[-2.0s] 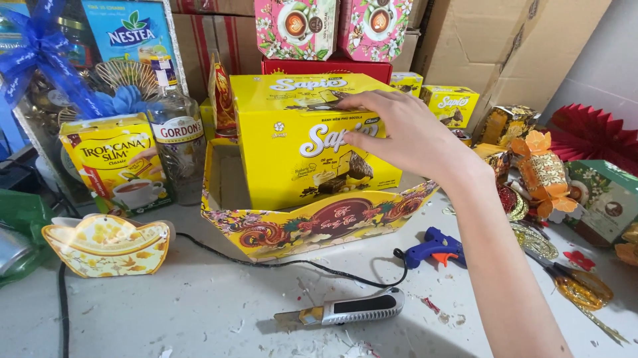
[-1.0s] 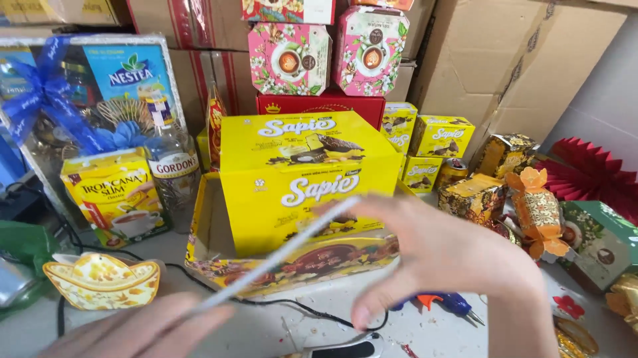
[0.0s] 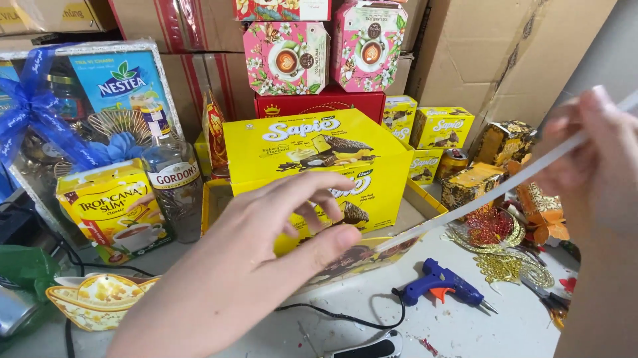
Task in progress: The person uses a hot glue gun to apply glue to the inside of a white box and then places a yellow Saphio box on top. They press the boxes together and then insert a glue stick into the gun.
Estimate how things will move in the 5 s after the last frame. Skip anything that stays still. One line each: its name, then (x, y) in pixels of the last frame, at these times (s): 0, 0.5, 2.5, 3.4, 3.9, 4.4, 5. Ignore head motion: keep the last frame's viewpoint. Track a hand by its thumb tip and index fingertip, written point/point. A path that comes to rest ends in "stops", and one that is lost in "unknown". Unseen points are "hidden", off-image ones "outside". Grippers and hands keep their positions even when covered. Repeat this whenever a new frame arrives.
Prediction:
translucent hot glue stick: (508, 184) (490, 172) (570, 115) (383, 221) (371, 228) (364, 229) (353, 282)
yellow decorated gift tray: (334, 264) (334, 264) (328, 254) (301, 251) stops
left hand: (355, 231)/(358, 191) (401, 241)/(372, 270) (210, 214)/(219, 204) unknown
right hand: (586, 95)/(549, 144) (560, 118)/(506, 182) (548, 227)/(521, 190) (410, 272)/(386, 275) (392, 282)/(376, 280) (392, 284)/(374, 283) (435, 308)/(432, 261)

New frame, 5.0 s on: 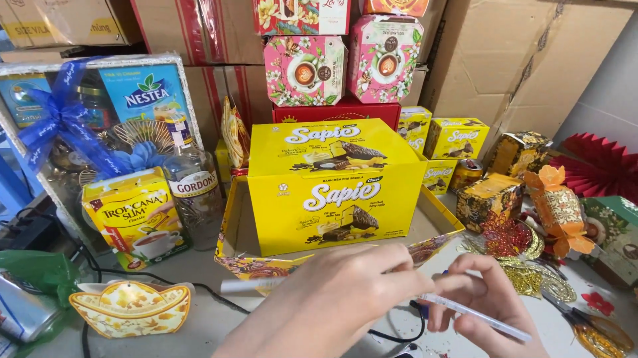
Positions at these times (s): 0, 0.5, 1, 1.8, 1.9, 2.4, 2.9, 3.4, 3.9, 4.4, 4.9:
translucent hot glue stick: (374, 290) (319, 236) (289, 213) (226, 195) (230, 193) (239, 188) (243, 192) (244, 193) (244, 191) (211, 206) (126, 275)
blue hot glue gun: (431, 298) (460, 290) (496, 258) (428, 169) (433, 139) (416, 125) (403, 128) (403, 128) (400, 128) (390, 132) (415, 122)
left hand: (392, 300)/(434, 293) (336, 245)/(363, 217) (311, 215)/(334, 198) (271, 188)/(281, 179) (271, 185)/(282, 179) (272, 182)/(281, 176) (275, 188)/(286, 182) (274, 188)/(287, 184) (274, 190)/(287, 185) (258, 204)/(269, 201) (116, 280)/(123, 283)
right hand: (455, 318)/(450, 271) (424, 291)/(420, 293) (468, 300)/(497, 295) (405, 180)/(390, 157) (407, 164)/(405, 145) (405, 150)/(409, 151) (391, 151)/(403, 164) (389, 155)/(399, 162) (385, 154)/(395, 167) (375, 158)/(384, 164) (398, 153)/(389, 126)

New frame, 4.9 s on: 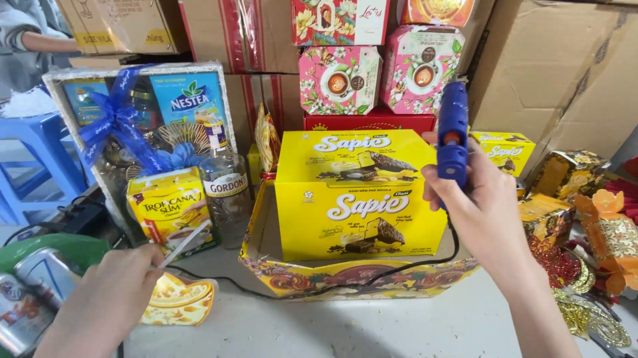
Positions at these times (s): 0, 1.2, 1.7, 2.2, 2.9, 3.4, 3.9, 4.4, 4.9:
translucent hot glue stick: (159, 266) (108, 340) (135, 323) hidden hidden hidden hidden hidden hidden
blue hot glue gun: (452, 139) (525, 131) (554, 140) (549, 131) (489, 154) (487, 159) (482, 160) (482, 162) (473, 162)
left hand: (151, 270)/(157, 274) (112, 333)/(90, 319) unknown
right hand: (431, 169)/(423, 141) (511, 142)/(477, 119) (572, 137)/(552, 131) (540, 140)/(493, 152) (460, 159)/(458, 169) (455, 165)/(455, 191) (456, 168)/(454, 192) (452, 167)/(452, 179) (444, 166)/(453, 173)

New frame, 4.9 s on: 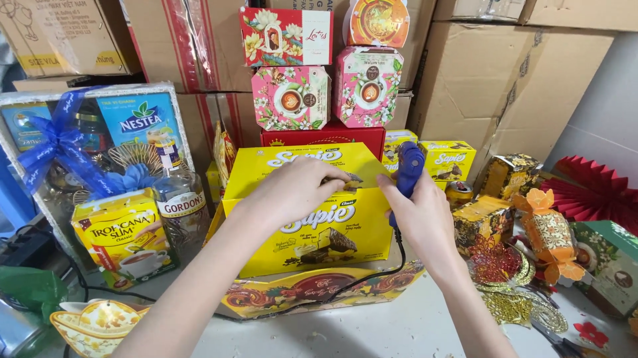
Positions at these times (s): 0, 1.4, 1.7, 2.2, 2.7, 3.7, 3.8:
blue hot glue gun: (409, 171) (408, 173) (410, 171) (407, 169) (406, 169) (442, 213) (428, 228)
left hand: (341, 185)/(347, 182) (337, 188)/(345, 194) (326, 191)/(346, 194) (340, 189)/(347, 179) stops
right hand: (383, 176)/(394, 182) (382, 178)/(392, 184) (383, 178)/(391, 182) (378, 178)/(388, 178) (370, 186)/(390, 174) (425, 220)/(409, 228) (411, 236)/(400, 246)

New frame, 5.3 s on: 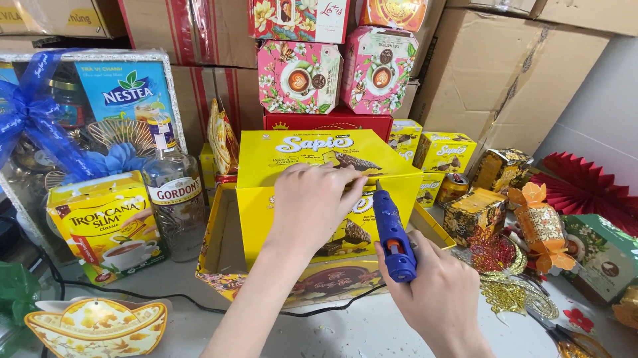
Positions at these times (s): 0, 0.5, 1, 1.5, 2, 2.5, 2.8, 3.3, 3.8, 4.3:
blue hot glue gun: (393, 236) (393, 236) (451, 222) (505, 221) (459, 233) (419, 231) (416, 232) (390, 237) stops
right hand: (379, 252)/(404, 251) (383, 251)/(405, 242) (445, 232)/(418, 242) (480, 276)/(465, 222) (444, 242)/(424, 252) (406, 243)/(398, 267) (404, 244)/(400, 268) (377, 257)/(403, 258) (383, 264)/(405, 249) (381, 259)/(400, 245)

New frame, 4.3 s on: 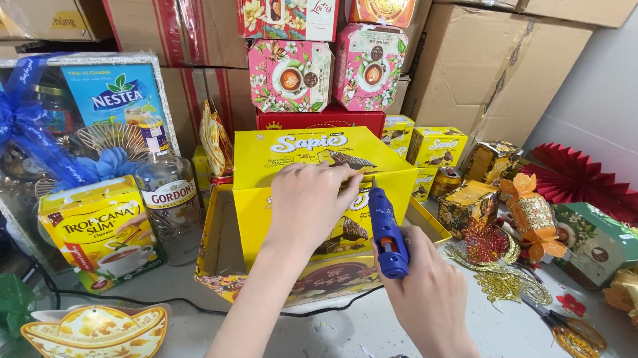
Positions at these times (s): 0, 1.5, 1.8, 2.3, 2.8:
blue hot glue gun: (387, 233) (392, 234) (395, 234) (479, 183) (441, 160)
right hand: (379, 254)/(397, 239) (377, 249)/(403, 244) (381, 250)/(407, 245) (438, 189)/(447, 174) (395, 176)/(418, 168)

